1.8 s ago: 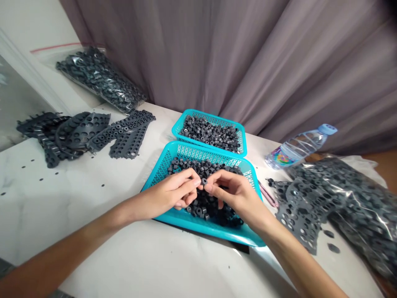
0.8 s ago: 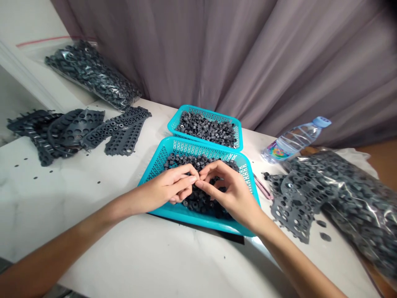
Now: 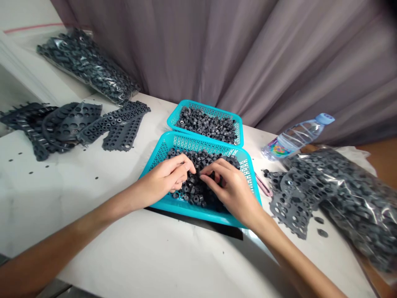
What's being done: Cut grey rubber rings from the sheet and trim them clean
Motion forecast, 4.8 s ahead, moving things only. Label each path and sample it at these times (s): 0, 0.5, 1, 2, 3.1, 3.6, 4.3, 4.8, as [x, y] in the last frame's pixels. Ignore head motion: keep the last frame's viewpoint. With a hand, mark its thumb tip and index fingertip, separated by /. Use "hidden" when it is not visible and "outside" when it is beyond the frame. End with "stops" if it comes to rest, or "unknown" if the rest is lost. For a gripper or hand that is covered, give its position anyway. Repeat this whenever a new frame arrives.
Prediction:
grey rubber ring: hidden hidden hidden [184, 177] [183, 183] [183, 187] [185, 194] [193, 176]
left hand: [193, 164]/[193, 174] [200, 176]/[198, 174] [199, 170]/[193, 177] [193, 153]/[190, 177] [199, 185]/[201, 180] [195, 193]/[197, 187] [190, 203]/[197, 189] [200, 191]/[199, 185]
right hand: [203, 176]/[200, 177] [204, 171]/[202, 173] [201, 179]/[199, 169] [201, 175]/[195, 164] [197, 184]/[185, 180] [195, 189]/[185, 188] [186, 197]/[191, 193] [196, 176]/[198, 181]

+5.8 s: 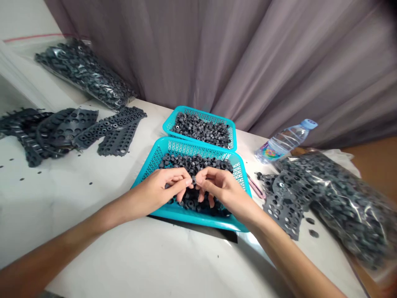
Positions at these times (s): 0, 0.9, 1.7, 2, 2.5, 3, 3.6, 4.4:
left hand: [193, 180]/[190, 191] [188, 167]/[190, 180] [190, 173]/[197, 185] [190, 173]/[197, 184] [193, 171]/[192, 181] [191, 173]/[192, 180] [194, 173]/[191, 183] [193, 172]/[187, 184]
right hand: [193, 179]/[196, 185] [195, 177]/[202, 182] [185, 194]/[181, 192] [192, 188]/[186, 187] [196, 184]/[192, 181] [197, 183]/[193, 177] [197, 183]/[193, 177] [198, 178]/[197, 174]

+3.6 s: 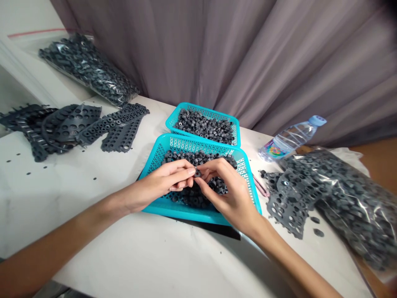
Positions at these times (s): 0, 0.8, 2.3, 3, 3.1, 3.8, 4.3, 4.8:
large teal plastic basket: [200, 179] [200, 179] [177, 160] [172, 160] stops
grey rubber ring: [198, 173] [199, 170] [272, 200] [270, 223] [268, 220] stops
left hand: [198, 169]/[194, 180] [196, 168]/[191, 181] [194, 208]/[193, 197] [272, 222]/[262, 228] [271, 221]/[263, 227] [267, 220]/[258, 225] [267, 224]/[258, 220] [263, 225]/[258, 219]
right hand: [201, 179]/[197, 173] [202, 174]/[200, 170] [277, 201]/[271, 193] [280, 221]/[265, 216] [278, 220]/[264, 215] [276, 218]/[273, 208] [275, 221]/[273, 206] [274, 219]/[270, 208]

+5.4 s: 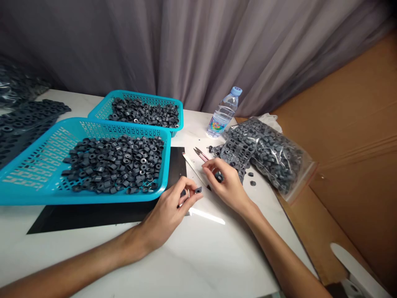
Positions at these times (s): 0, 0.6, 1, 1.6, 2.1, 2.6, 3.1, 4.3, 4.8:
pink-handled thread snips: [203, 156] [201, 158] [224, 158] [212, 168] [210, 179] [207, 181] [204, 183] stops
right hand: [205, 169]/[203, 170] [210, 163]/[202, 157] [229, 156]/[221, 154] [219, 162]/[217, 164] [213, 181]/[207, 184] [213, 181]/[211, 191] [210, 185]/[205, 187] stops

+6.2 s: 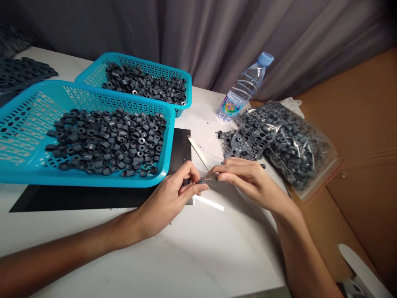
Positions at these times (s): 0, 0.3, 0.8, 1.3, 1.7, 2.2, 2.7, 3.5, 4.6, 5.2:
pink-handled thread snips: [212, 175] [211, 175] [212, 175] [231, 171] [222, 175] [225, 173] [227, 173] [218, 167] [216, 169] [216, 171]
left hand: [208, 184]/[195, 185] [207, 184]/[195, 185] [206, 185]/[195, 186] [207, 185]/[196, 186] [204, 185]/[196, 186] [208, 185]/[200, 172] [203, 178]/[204, 178] [206, 175]/[202, 180] stops
right hand: [219, 177]/[208, 177] [218, 177]/[208, 177] [218, 177]/[208, 178] [217, 181]/[216, 176] [202, 186]/[208, 183] [205, 182]/[211, 181] [207, 182]/[214, 180] [224, 169]/[219, 170] [223, 173]/[214, 168] [223, 175]/[216, 168]

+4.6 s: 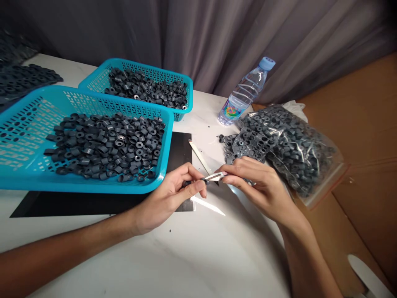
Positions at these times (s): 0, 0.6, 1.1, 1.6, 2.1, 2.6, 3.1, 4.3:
pink-handled thread snips: [216, 176] [217, 178] [217, 177] [221, 177] [218, 177] [219, 177] [216, 157] [201, 153]
grey rubber ring: [205, 180] [206, 182] [206, 181] [206, 182] [206, 183] [207, 183] [219, 214] hidden
grey rubber ring: [186, 184] [186, 184] [187, 184] [187, 185] [187, 185] [187, 185] [194, 208] [110, 149]
left hand: [206, 180]/[200, 184] [206, 180]/[201, 185] [206, 180]/[201, 185] [207, 181]/[201, 186] [208, 181]/[201, 186] [209, 183]/[202, 187] [222, 212]/[214, 214] [115, 153]/[135, 150]
right hand: [224, 179]/[215, 174] [224, 181]/[217, 174] [224, 182]/[217, 175] [227, 179]/[219, 177] [224, 181]/[214, 173] [227, 178]/[217, 176] [222, 160]/[217, 155] [153, 156]/[148, 147]

